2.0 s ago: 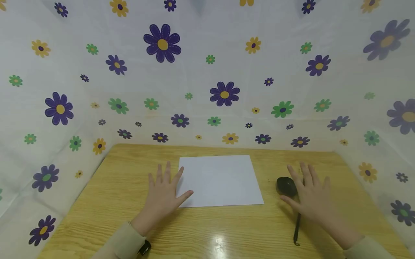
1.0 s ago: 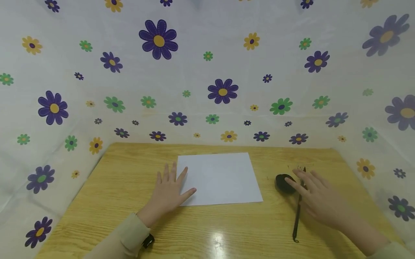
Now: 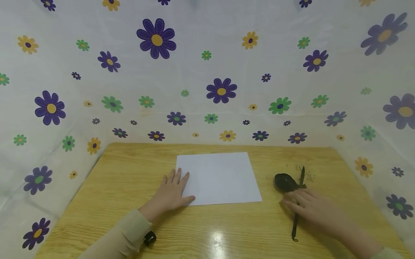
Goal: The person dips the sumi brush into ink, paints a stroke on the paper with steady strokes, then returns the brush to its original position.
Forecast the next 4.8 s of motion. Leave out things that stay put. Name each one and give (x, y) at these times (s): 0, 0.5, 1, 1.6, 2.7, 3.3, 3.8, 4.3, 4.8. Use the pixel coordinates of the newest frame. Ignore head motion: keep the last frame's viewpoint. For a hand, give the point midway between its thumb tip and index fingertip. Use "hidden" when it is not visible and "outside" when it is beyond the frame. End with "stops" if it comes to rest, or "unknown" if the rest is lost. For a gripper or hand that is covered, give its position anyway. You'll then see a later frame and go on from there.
black sumi brush: (298, 203) (298, 203) (298, 203) (299, 199) (327, 171) (340, 161) (339, 167) (330, 171) (330, 174)
white sheet of paper: (216, 178) (219, 180) (225, 182) stops
right hand: (290, 202) (289, 205) (292, 206) (293, 203) (317, 165) (332, 158) (334, 162) (326, 168) (321, 170)

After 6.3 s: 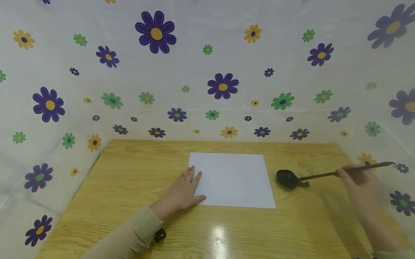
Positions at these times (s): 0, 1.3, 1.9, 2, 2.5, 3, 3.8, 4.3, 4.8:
black sumi brush: (344, 172) (344, 170) (349, 172) (353, 172) (346, 171) (354, 172) (353, 172) (361, 173) (356, 165)
right hand: (335, 167) (337, 165) (343, 167) (345, 167) (339, 166) (346, 167) (346, 167) (355, 168) (350, 159)

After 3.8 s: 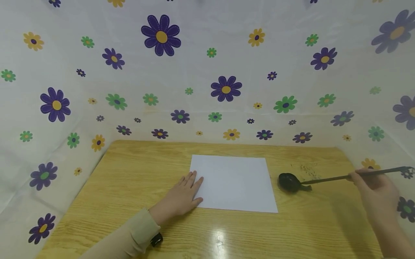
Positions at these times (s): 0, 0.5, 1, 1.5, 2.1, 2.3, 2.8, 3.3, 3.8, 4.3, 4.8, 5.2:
black sumi brush: (357, 176) (364, 178) (360, 169) (341, 162) (314, 158) (304, 157) (285, 154) (269, 153) (261, 154) (256, 157) (254, 158) (251, 160)
right hand: (349, 171) (358, 172) (353, 164) (335, 157) (309, 153) (300, 152) (283, 151) (270, 149) (260, 150) (256, 154) (255, 154) (251, 156)

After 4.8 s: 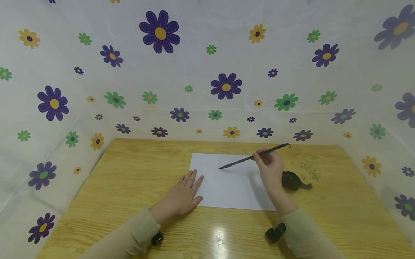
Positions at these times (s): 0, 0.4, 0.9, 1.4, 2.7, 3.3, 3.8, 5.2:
black sumi brush: (255, 156) (251, 158) (247, 158) (247, 158) (257, 157) (265, 158) (270, 160) (277, 162)
right hand: (255, 153) (251, 154) (247, 154) (247, 154) (257, 154) (264, 155) (269, 156) (275, 159)

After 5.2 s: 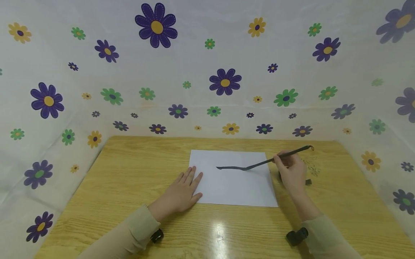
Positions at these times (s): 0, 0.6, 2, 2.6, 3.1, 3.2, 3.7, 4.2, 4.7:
black sumi brush: (277, 158) (280, 150) (319, 144) (330, 153) (319, 167) (317, 169) (309, 181) (307, 188) (305, 192)
right hand: (274, 155) (279, 146) (312, 142) (319, 147) (312, 164) (310, 171) (309, 180) (308, 188) (305, 194)

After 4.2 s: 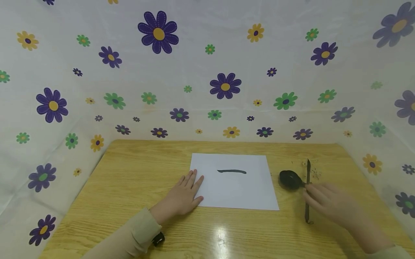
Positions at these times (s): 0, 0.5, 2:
right hand: (309, 191) (306, 197) (301, 199)

